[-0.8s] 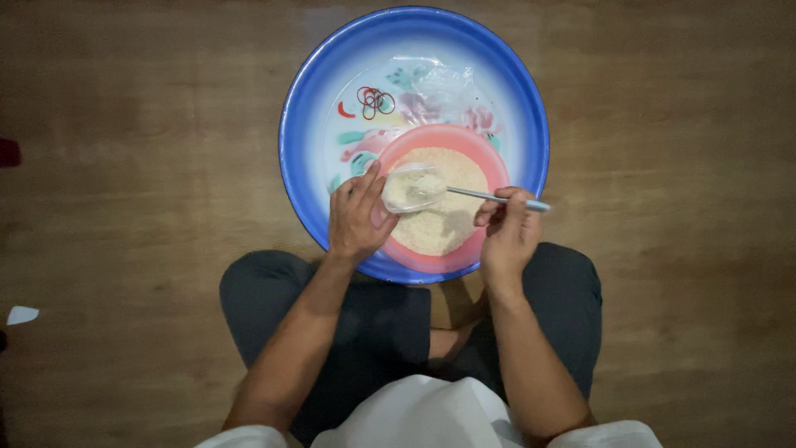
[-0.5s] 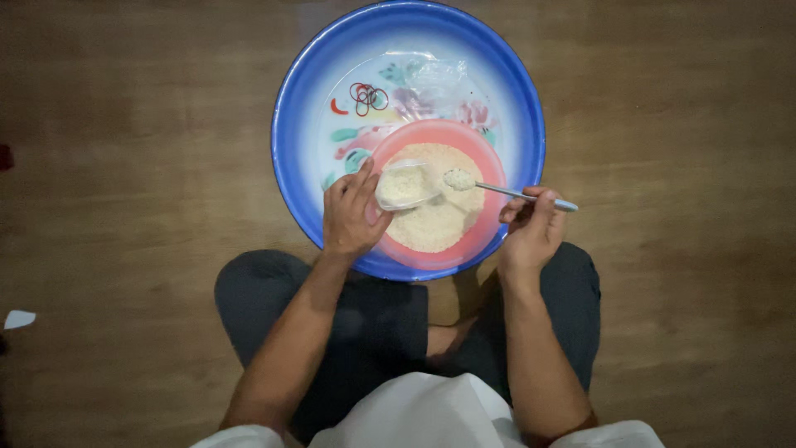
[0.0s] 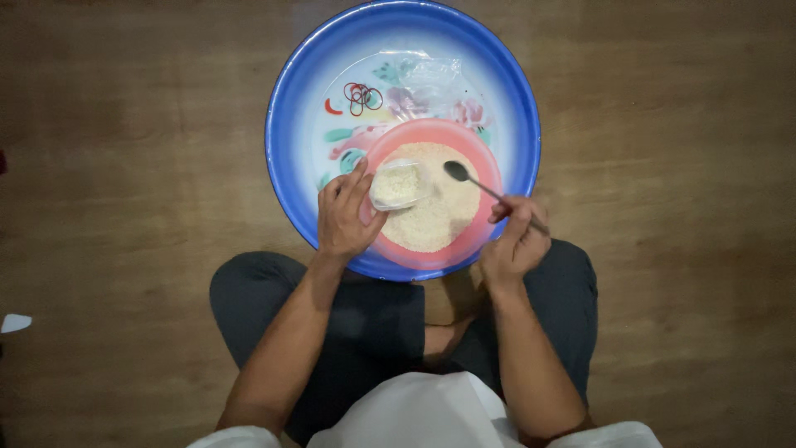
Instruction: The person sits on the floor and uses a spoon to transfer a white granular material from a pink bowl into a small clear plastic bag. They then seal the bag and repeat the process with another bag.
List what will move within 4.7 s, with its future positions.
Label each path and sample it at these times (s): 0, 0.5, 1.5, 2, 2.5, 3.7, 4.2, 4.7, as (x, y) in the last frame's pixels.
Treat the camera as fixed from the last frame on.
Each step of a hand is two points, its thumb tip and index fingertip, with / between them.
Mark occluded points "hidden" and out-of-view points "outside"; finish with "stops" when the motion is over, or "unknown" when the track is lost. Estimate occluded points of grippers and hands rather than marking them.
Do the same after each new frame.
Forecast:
long metal spoon: (495, 197) (431, 195) (503, 192) (499, 189) (428, 197) (489, 188) (487, 179) (498, 208)
right hand: (525, 207)/(504, 201) (447, 192)/(434, 196) (541, 194)/(518, 196) (526, 194)/(507, 191) (447, 197)/(434, 199) (509, 190)/(493, 191) (509, 174)/(495, 176) (536, 219)/(510, 212)

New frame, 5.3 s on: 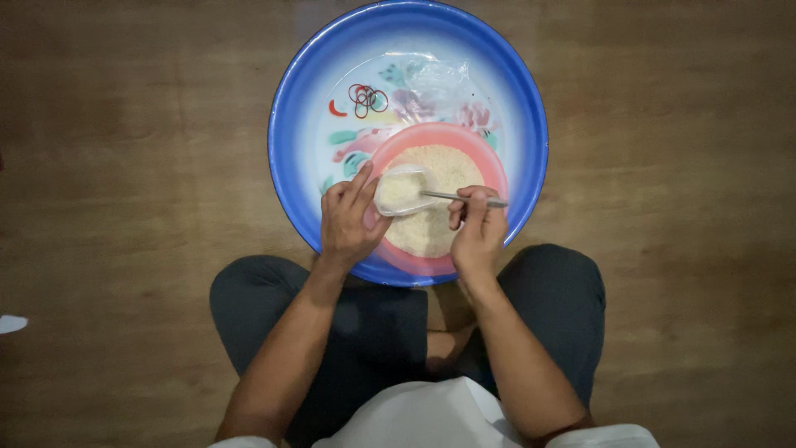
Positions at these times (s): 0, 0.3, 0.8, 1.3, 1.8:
long metal spoon: (454, 197) (470, 197) (509, 201) (494, 218) (448, 198)
right hand: (480, 192)/(461, 194) (512, 196)/(490, 196) (546, 200)/(523, 203) (525, 228)/(504, 220) (473, 192)/(456, 194)

